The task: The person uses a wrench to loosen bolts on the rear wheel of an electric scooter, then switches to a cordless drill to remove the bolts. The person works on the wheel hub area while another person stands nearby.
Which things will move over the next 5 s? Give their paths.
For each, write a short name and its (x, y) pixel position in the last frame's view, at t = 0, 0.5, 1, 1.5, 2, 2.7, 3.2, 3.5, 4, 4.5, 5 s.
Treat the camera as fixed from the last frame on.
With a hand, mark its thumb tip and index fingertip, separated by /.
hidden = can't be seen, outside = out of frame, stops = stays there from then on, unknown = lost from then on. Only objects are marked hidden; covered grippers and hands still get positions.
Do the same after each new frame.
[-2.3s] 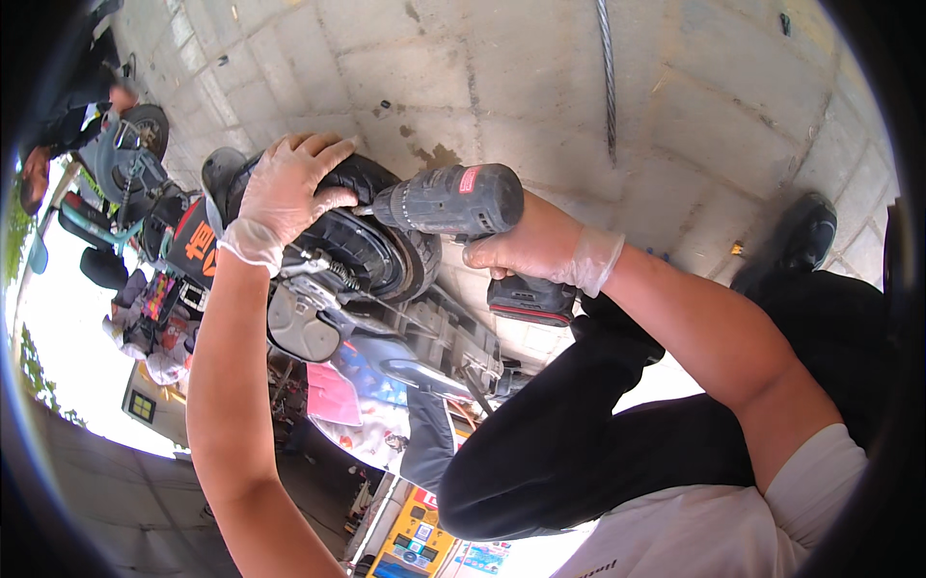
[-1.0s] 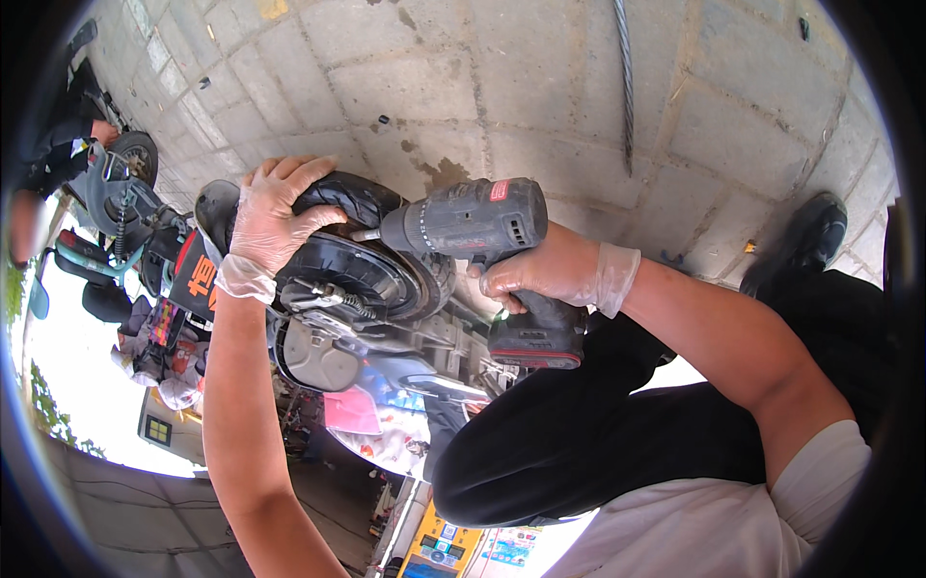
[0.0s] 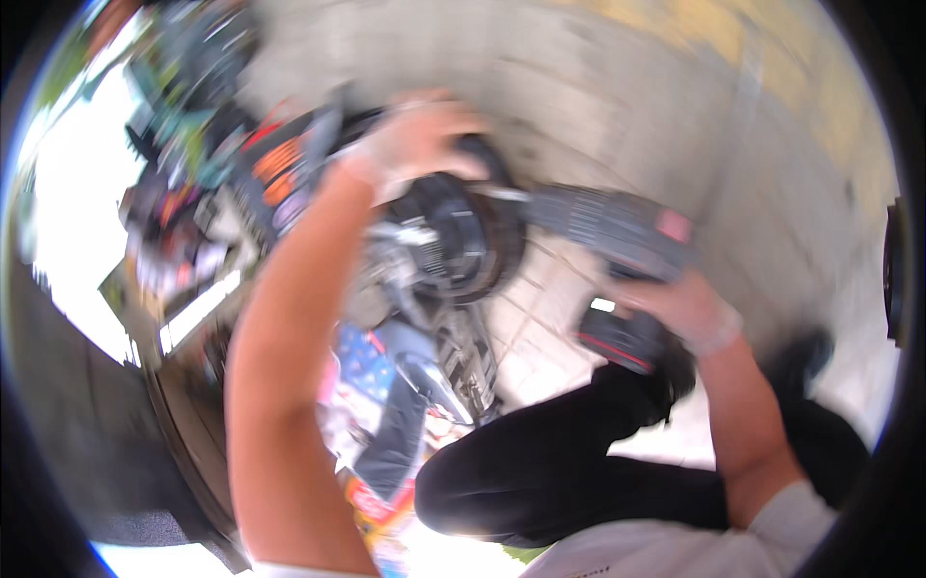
grey cordless drill: (615, 234) (708, 88) (675, 107) (671, 142) (713, 181) (594, 257) (580, 233) (576, 225) (563, 202) (571, 212) (564, 222)
black scooter rear wheel: (446, 220) (414, 207) (424, 211) (424, 211) (415, 207) (417, 223) (417, 231) stops
left hand: (474, 174)/(483, 130) (583, 227)/(572, 214) (595, 232)/(574, 202) (618, 256)/(608, 240) (442, 174)/(427, 147) (504, 133)/(485, 133) (497, 121)/(476, 130) (485, 117)/(471, 124) (489, 113)/(476, 124) (492, 113)/(476, 124) (482, 111)/(473, 119)
right hand: (619, 296)/(615, 273) (683, 116)/(666, 72) (674, 153)/(667, 110) (679, 192)/(654, 132) (680, 236)/(667, 180) (589, 309)/(581, 266) (573, 279)/(564, 247) (568, 270)/(557, 237) (551, 248)/(540, 226) (563, 259)/(552, 235) (554, 262)/(549, 216)

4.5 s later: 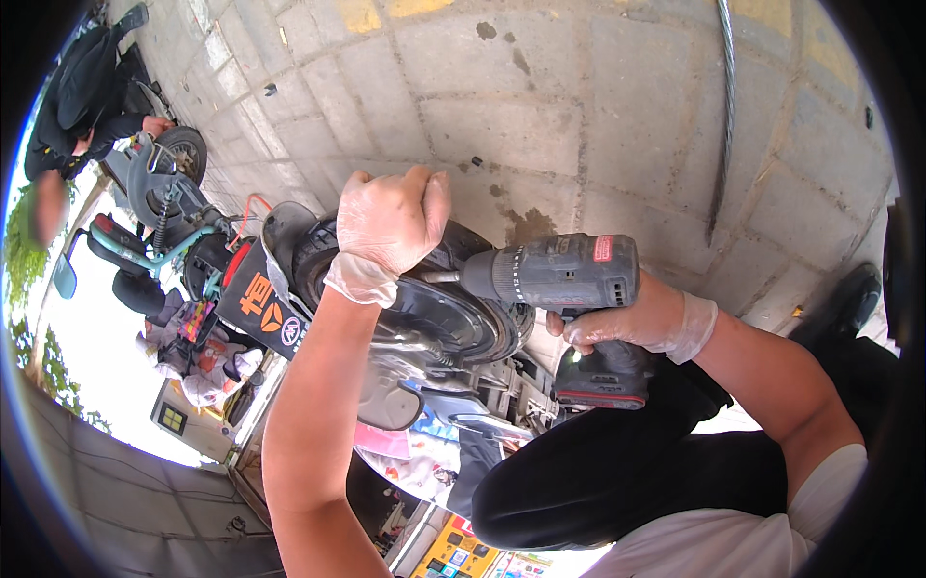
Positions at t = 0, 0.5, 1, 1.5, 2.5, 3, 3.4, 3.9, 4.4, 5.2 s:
grey cordless drill: (564, 273) (559, 289) (554, 270) (565, 271) (570, 273) (562, 272) (550, 266) (575, 277) (518, 251) (570, 274)
left hand: (437, 178)/(425, 198) (425, 179)/(421, 190) (430, 176)/(419, 192) (426, 172)/(415, 191) (418, 172)/(410, 189) (412, 169)/(402, 191) stops
right hand: (568, 335)/(549, 307) (558, 344)/(540, 285) (553, 332)/(541, 297) (568, 332)/(555, 306) (581, 333)/(565, 308) (568, 336)/(555, 312) (558, 328)/(542, 295) (580, 334)/(558, 297) (536, 314)/(511, 277) (581, 332)/(564, 307)

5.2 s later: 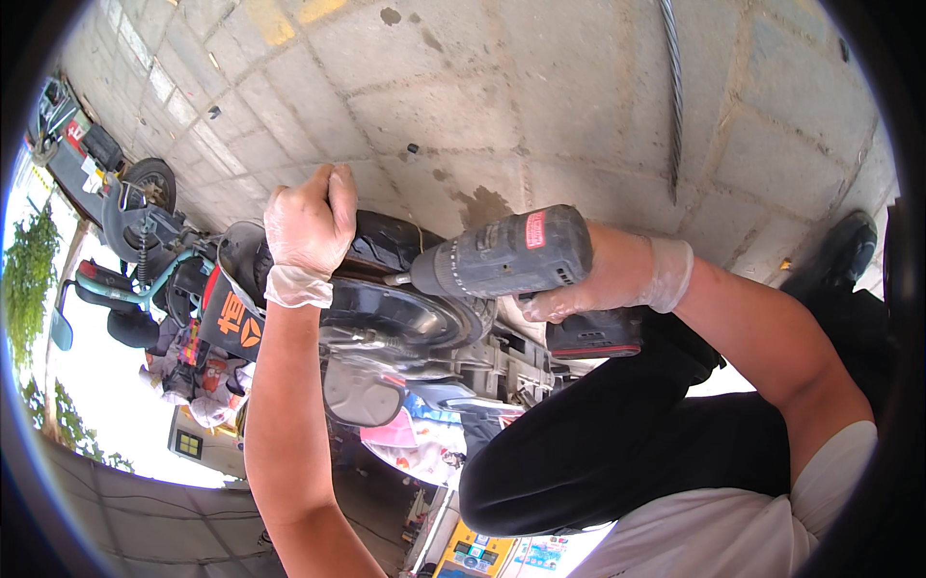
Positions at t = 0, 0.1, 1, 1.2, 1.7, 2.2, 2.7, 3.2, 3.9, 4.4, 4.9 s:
grey cordless drill: (514, 254) (500, 250) (504, 252) (491, 254) (510, 255) (467, 244) (513, 251) (497, 248) (504, 263) (559, 314) (523, 271)
black scooter rear wheel: (379, 296) (378, 296) (377, 298) (377, 297) (376, 296) (378, 296) (359, 296) (372, 294) (371, 295) (377, 304) (382, 302)
left hand: (342, 169)/(337, 195) (342, 169)/(337, 196) (333, 170)/(332, 194) (322, 170)/(326, 186) (324, 168)/(324, 188) (325, 168)/(327, 187) (334, 178)/(336, 187) (332, 171)/(333, 185) (316, 172)/(319, 191) (346, 188)/(341, 189) (367, 187)/(358, 200)
right hand: (531, 315)/(512, 289) (520, 311)/(501, 286) (520, 313)/(497, 280) (515, 316)/(494, 281) (525, 315)/(501, 279) (493, 313)/(466, 273) (536, 316)/(512, 282) (520, 314)/(493, 275) (520, 318)/(491, 266) (580, 377)/(519, 277) (551, 331)/(518, 273)

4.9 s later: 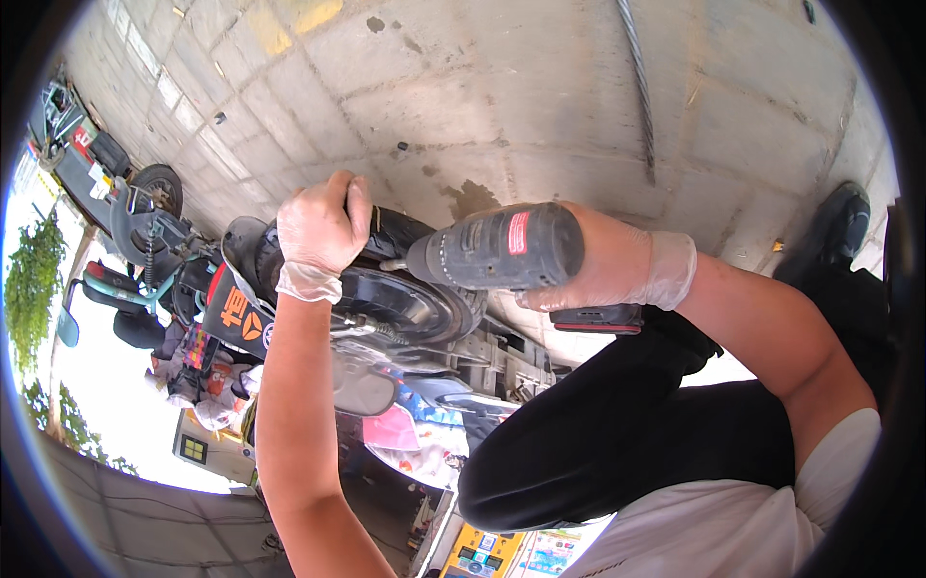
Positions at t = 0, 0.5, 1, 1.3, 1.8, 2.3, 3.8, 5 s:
grey cordless drill: (501, 250) (466, 234) (479, 239) (465, 228) (458, 227) (489, 245) (488, 242) (529, 282)
left hand: (359, 181)/(351, 194) (344, 178)/(341, 192) (343, 177)/(340, 191) (339, 176)/(336, 192) (340, 175)/(334, 194) (339, 174)/(335, 190) (332, 173)/(328, 190) (355, 176)/(342, 170)
right hand: (529, 308)/(497, 254) (494, 290)/(467, 253) (508, 290)/(470, 241) (498, 284)/(458, 240) (490, 277)/(457, 243) (515, 302)/(486, 258) (516, 298)/(479, 252) (557, 357)/(511, 264)

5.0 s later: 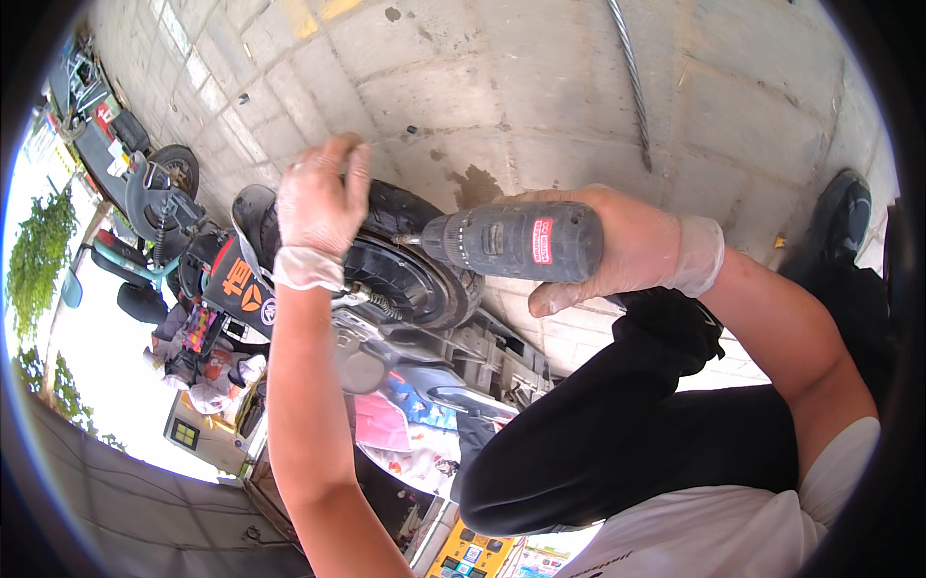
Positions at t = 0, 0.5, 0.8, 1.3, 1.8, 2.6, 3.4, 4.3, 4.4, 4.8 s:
grey cordless drill: (518, 241) (504, 244) (481, 224) (458, 192) (496, 217) (481, 202) (442, 192) (468, 199) (447, 190) (473, 202)
left hand: (364, 148)/(352, 143) (376, 150)/(369, 161) (358, 145)/(353, 165) (361, 142)/(353, 166) (359, 141)/(352, 165) (354, 140)/(348, 165) (351, 140)/(345, 163) stops
right hand: (543, 317)/(503, 228) (518, 285)/(482, 219) (496, 268)/(472, 219) (477, 247)/(448, 202) (521, 260)/(495, 223) (499, 256)/(476, 220) (461, 240)/(443, 215) (487, 255)/(461, 221) (467, 241)/(445, 210) (493, 258)/(473, 226)

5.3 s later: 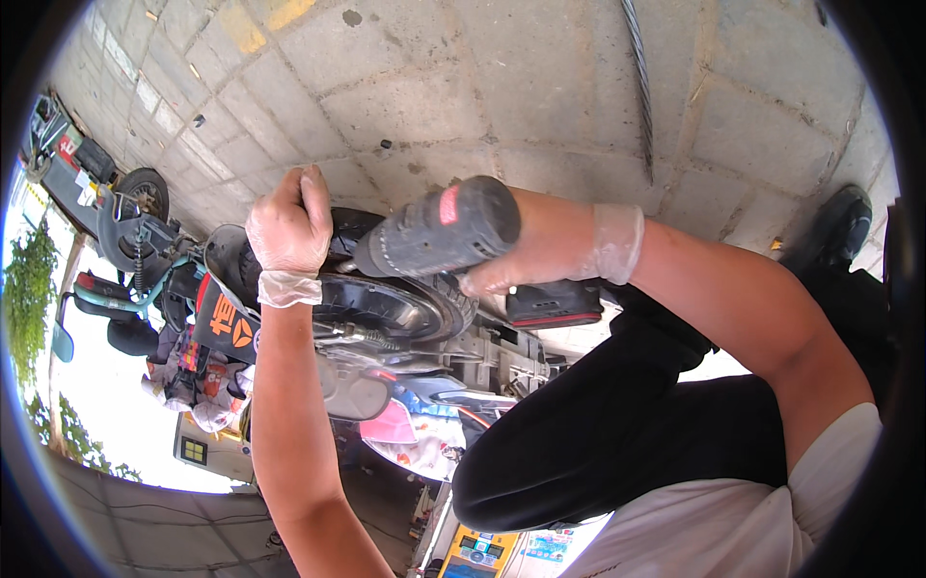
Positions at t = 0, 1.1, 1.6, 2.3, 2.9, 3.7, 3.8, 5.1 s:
grey cordless drill: (443, 231) (417, 243) (525, 306) (512, 289) (464, 220) (469, 230) (464, 228) (454, 225)
left hand: (312, 169)/(314, 189) (301, 167)/(305, 183) (294, 166)/(287, 170) (354, 167)/(345, 184) (334, 156)/(331, 173) (320, 159)/(317, 175) (320, 158)/(316, 174) (312, 157)/(311, 174)
right hand: (473, 289)/(432, 237) (448, 294)/(406, 244) (538, 349)/(493, 270) (534, 333)/(492, 272) (490, 283)/(462, 256) (493, 294)/(471, 268) (486, 292)/(465, 266) (475, 294)/(445, 250)

